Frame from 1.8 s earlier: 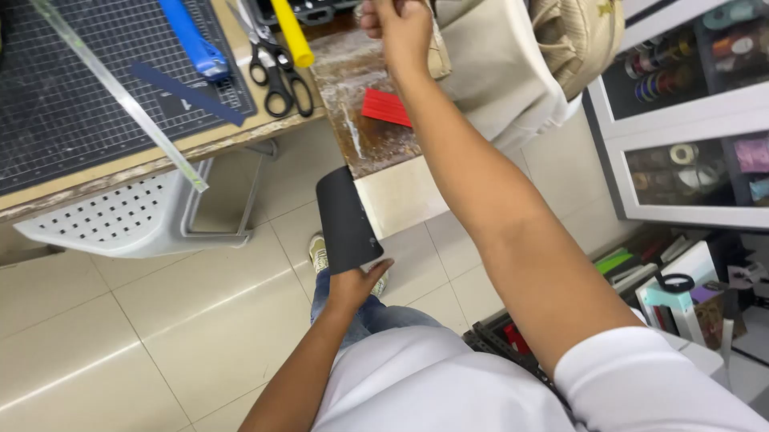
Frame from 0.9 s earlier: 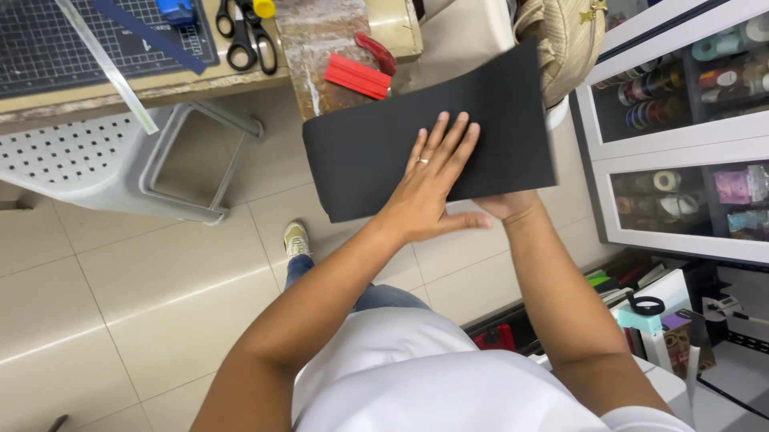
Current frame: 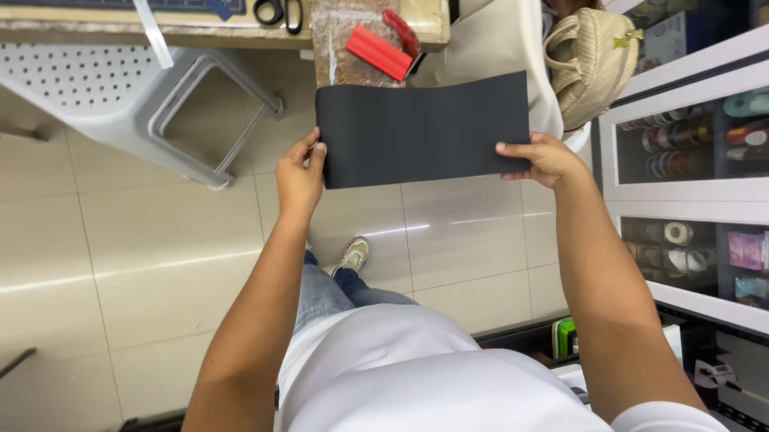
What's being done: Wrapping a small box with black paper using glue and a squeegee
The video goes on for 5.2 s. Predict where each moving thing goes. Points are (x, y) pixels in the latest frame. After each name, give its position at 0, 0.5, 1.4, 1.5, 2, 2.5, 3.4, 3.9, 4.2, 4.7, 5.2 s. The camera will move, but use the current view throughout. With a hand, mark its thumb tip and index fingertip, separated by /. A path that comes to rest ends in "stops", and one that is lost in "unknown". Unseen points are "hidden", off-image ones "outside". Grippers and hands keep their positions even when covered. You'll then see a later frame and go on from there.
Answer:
black wrapping paper sheet: (423, 132) (428, 131) (412, 140) (410, 138) (366, 144) (362, 143) (364, 137) (361, 129) (364, 133) (357, 130) (357, 132)
red plastic squeegee: (379, 53) (379, 53) (379, 53) (379, 53) (379, 53) (379, 53) (372, 46) (329, 174) (318, 125) (318, 170) (319, 105)
left hand: (321, 145)/(317, 128) (315, 142)/(318, 129) (325, 137)/(322, 130) (325, 137)/(321, 130) (327, 138)/(319, 136) (326, 133)/(319, 131) (336, 135)/(308, 127) (336, 129)/(312, 125) (344, 112)/(310, 114) (340, 108)/(304, 117) (295, 47)/(302, 111)
right hand: (495, 148)/(496, 140) (501, 144)/(509, 138) (476, 152)/(482, 151) (473, 152)/(479, 151) (404, 163)/(407, 163) (407, 164)/(389, 173) (362, 61)/(382, 34) (342, 168)/(330, 158) (324, 123)/(320, 112) (321, 167)/(319, 158) (326, 106)/(322, 92)

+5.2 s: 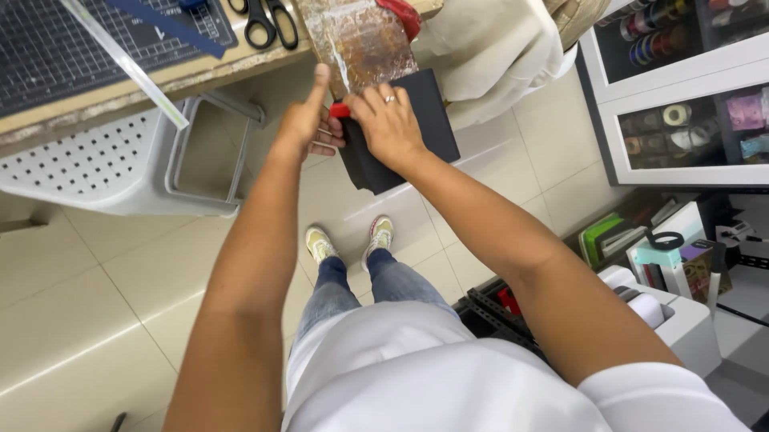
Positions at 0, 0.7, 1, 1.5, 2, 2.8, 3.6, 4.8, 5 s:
red plastic squeegee: (341, 110) (366, 168) (362, 117) (403, 141) (447, 130) (433, 138) (399, 154) (337, 100) (356, 132)
left hand: (323, 66)/(339, 125) (323, 149)/(347, 143) (325, 150)/(348, 144) (335, 149)/(349, 142) (365, 152)/(347, 144) (395, 175)/(346, 137) (391, 175)/(345, 136) (383, 188)/(347, 143) (355, 166)/(341, 140)
right hand: (357, 112)/(348, 98) (379, 172)/(370, 159) (365, 131)/(372, 112) (403, 151)/(409, 136) (447, 139)/(457, 126) (435, 152)/(443, 140) (402, 165)/(403, 153) (352, 101)/(343, 90) (366, 147)/(360, 121)

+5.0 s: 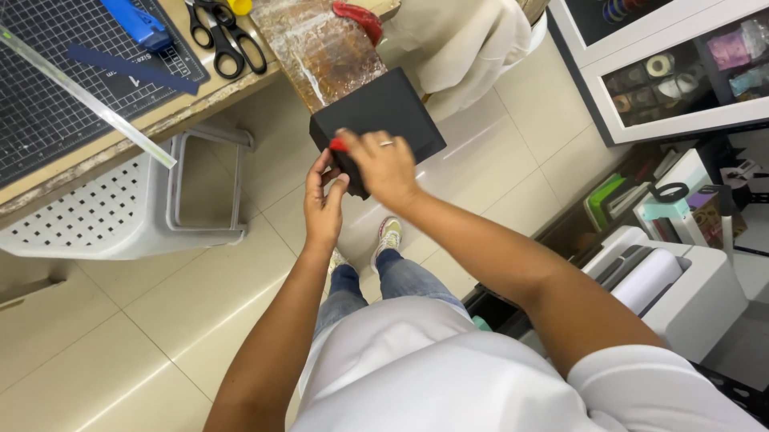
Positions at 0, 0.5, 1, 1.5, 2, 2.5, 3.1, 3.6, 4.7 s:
red plastic squeegee: (339, 144) (386, 84) (377, 115) (363, 163) (432, 149) (439, 144) (404, 121) (373, 96) (360, 150)
left hand: (344, 176)/(327, 153) (325, 171)/(326, 152) (331, 165)/(332, 148) (337, 159)/(334, 146) (397, 135)/(413, 125) (422, 107)/(424, 108) (401, 175)/(386, 130) (399, 171)/(314, 146) (402, 173)/(319, 142)
right hand: (351, 157)/(341, 133) (397, 99)/(400, 74) (381, 129)/(387, 106) (368, 175)/(366, 153) (424, 148)/(426, 136) (451, 143)/(441, 136) (425, 112)/(406, 110) (383, 94)/(375, 83) (375, 147)/(361, 142)

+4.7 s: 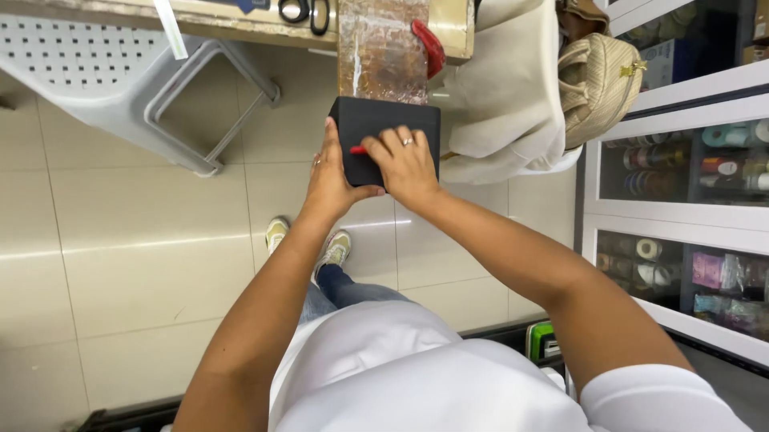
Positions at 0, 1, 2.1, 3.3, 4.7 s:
red plastic squeegee: (358, 149) (376, 111) (395, 116) (434, 173) (366, 166)
left hand: (383, 194)/(327, 119) (384, 194)/(329, 123) (370, 196)/(327, 129) (361, 193)/(328, 140) (355, 194)/(327, 140)
right hand: (372, 154)/(363, 142) (386, 116)/(388, 104) (394, 130)/(412, 110) (426, 182)/(449, 168) (366, 179)/(373, 158)

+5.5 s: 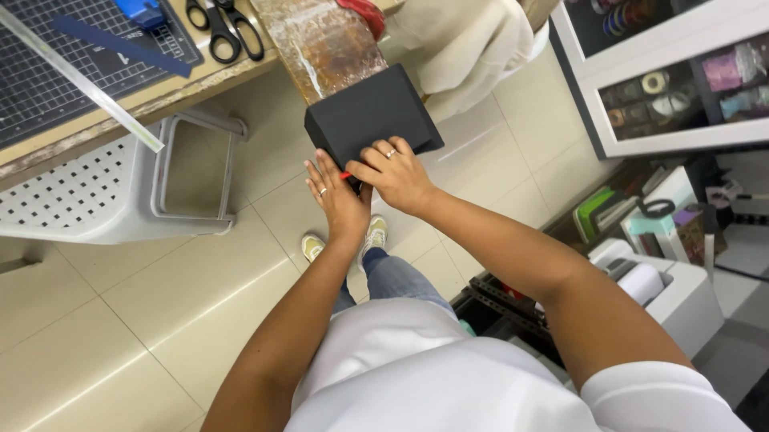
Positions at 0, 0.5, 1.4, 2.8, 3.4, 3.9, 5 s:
red plastic squeegee: (346, 175) (337, 161) (386, 84) (399, 141) (435, 136) (395, 76) (378, 86)
left hand: (373, 186)/(321, 153) (373, 187)/(320, 154) (364, 181)/(321, 154) (373, 187)/(322, 143) (418, 114)/(427, 110) (408, 149)/(387, 108) (395, 169)/(308, 138)
right hand: (360, 172)/(346, 166) (349, 161)/(339, 152) (392, 99)/(403, 65) (403, 150)/(406, 134) (434, 143)/(435, 119) (405, 78)/(398, 69) (389, 86)/(382, 73)

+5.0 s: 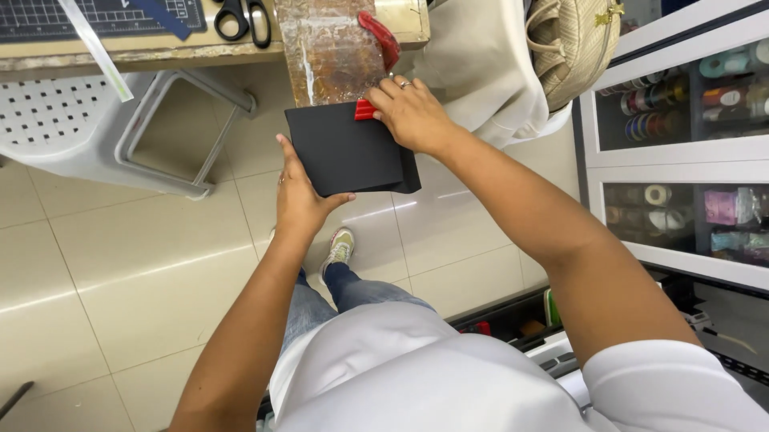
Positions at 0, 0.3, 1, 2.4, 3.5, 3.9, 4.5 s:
red plastic squeegee: (365, 110) (335, 112) (314, 104) (394, 118) (374, 162) (391, 169) (312, 173)
left hand: (356, 196)/(275, 137) (355, 196)/(278, 137) (359, 196)/(288, 135) (360, 199)/(286, 137) (339, 199)/(293, 151) (341, 199)/(296, 150) (327, 196)/(298, 153)
right hand: (377, 114)/(374, 100) (345, 114)/(343, 102) (323, 110)/(314, 87) (395, 130)/(406, 104) (372, 174)/(388, 156) (391, 181)/(406, 164) (309, 187)/(319, 163)

